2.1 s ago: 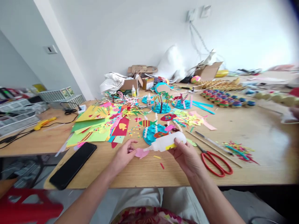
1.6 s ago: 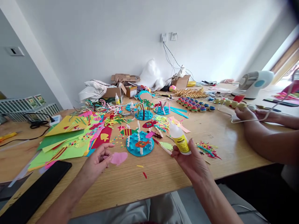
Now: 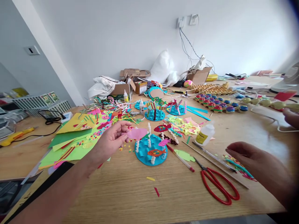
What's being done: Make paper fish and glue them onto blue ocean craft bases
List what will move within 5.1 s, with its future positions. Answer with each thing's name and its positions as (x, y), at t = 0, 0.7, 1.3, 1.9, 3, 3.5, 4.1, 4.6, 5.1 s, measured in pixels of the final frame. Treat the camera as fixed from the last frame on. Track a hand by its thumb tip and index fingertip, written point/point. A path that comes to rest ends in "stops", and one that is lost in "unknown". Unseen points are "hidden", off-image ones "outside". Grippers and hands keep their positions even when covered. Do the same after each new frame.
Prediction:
striped paper fish with pink back: (137, 133) (174, 141) (177, 136) hidden (164, 123) (157, 124) (159, 127) (160, 128) (156, 127)
small green paper strip: hidden hidden hidden hidden (136, 122) (134, 122) (126, 128) (122, 136) hidden
left hand: (131, 134)/(133, 127) (159, 140)/(164, 119) (168, 140)/(169, 117) (153, 137)/(159, 127) (131, 125)/(135, 121) (134, 124)/(136, 120) (126, 128)/(126, 126) (122, 136)/(121, 136) (118, 162)/(118, 165)
right hand: (222, 148)/(226, 150) (163, 138)/(161, 139) (172, 143)/(168, 143) (175, 130)/(174, 128) (169, 123)/(168, 126) (162, 122)/(160, 126) (163, 126)/(162, 128) (164, 127)/(163, 129) (161, 125)/(160, 128)

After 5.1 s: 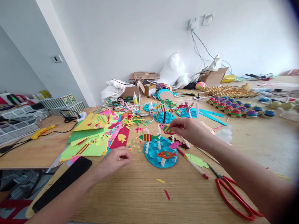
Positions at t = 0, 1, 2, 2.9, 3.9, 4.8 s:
left hand: (129, 160)/(129, 164) (133, 170)/(137, 176) (141, 156)/(140, 156) (141, 128)/(144, 129) (171, 120)/(165, 127) (171, 122)/(169, 127)
right hand: (173, 128)/(171, 131) (169, 127)/(166, 129) (172, 129)/(170, 131) (173, 122)/(173, 124) (178, 127)/(175, 130) (177, 127)/(174, 131)

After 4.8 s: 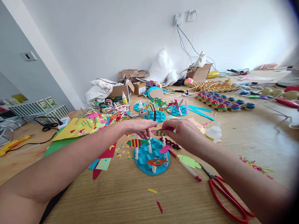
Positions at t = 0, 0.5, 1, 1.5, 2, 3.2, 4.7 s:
striped paper fish with pink back: (159, 133) (160, 131) (159, 133) (155, 134) (154, 136) stops
left hand: (160, 124)/(159, 129) (146, 133)/(152, 132) (147, 136)/(158, 133) (148, 136)/(158, 132) (147, 138)/(157, 131) (147, 140)/(157, 134) (149, 141)/(160, 134)
right hand: (166, 129)/(163, 133) (168, 129)/(165, 131) (165, 129)/(162, 132) (160, 132)/(159, 135) (158, 134)/(158, 136) (153, 134)/(149, 133) (159, 136)/(159, 137)

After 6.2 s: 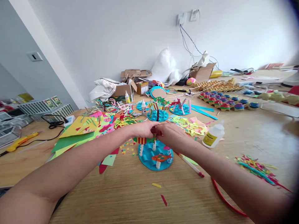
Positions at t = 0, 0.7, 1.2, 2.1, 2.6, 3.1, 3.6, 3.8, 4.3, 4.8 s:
left hand: (150, 137)/(164, 131) (151, 139)/(161, 136) (151, 141)/(155, 138) (152, 140)/(153, 141) (153, 139)/(154, 140) (151, 138)/(155, 138) (152, 138)/(156, 139) (151, 138)/(156, 140) (149, 137)/(159, 137) (149, 136)/(158, 134)

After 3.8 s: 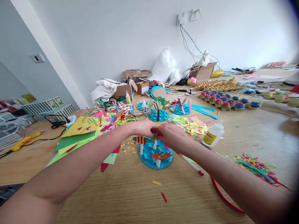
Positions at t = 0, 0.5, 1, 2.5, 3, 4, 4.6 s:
left hand: (152, 137)/(156, 139) (149, 136)/(159, 136) (149, 135)/(158, 133) (144, 127)/(150, 122) (131, 126)/(140, 122) (133, 159)/(136, 163) (136, 154)/(137, 153)
right hand: (159, 135)/(159, 136) (159, 135)/(159, 136) (159, 133)/(158, 133) (180, 129)/(174, 126) (216, 153)/(226, 137) (184, 181)/(180, 180) (185, 182)/(179, 182)

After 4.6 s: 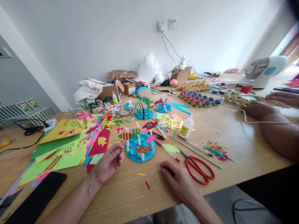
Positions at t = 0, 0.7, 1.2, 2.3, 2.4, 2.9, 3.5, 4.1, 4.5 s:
small green paper strip: hidden (119, 159) hidden (133, 163) (134, 165) (135, 170) (154, 165) (148, 175) (149, 175)
left hand: (121, 150)/(122, 149) (117, 159)/(123, 155) (120, 160)/(126, 168) (127, 163)/(130, 162) (129, 167)/(132, 162) (135, 172)/(134, 170) (137, 172)/(139, 173) (140, 173)/(138, 176) (139, 172)/(138, 175)
right hand: (164, 168)/(160, 170) (161, 171)/(160, 169) (132, 165)/(128, 164) (135, 166)/(136, 170) (135, 168)/(136, 172) (139, 171)/(137, 175) (159, 165)/(157, 168) (154, 172)/(151, 175) (155, 178)/(152, 180)

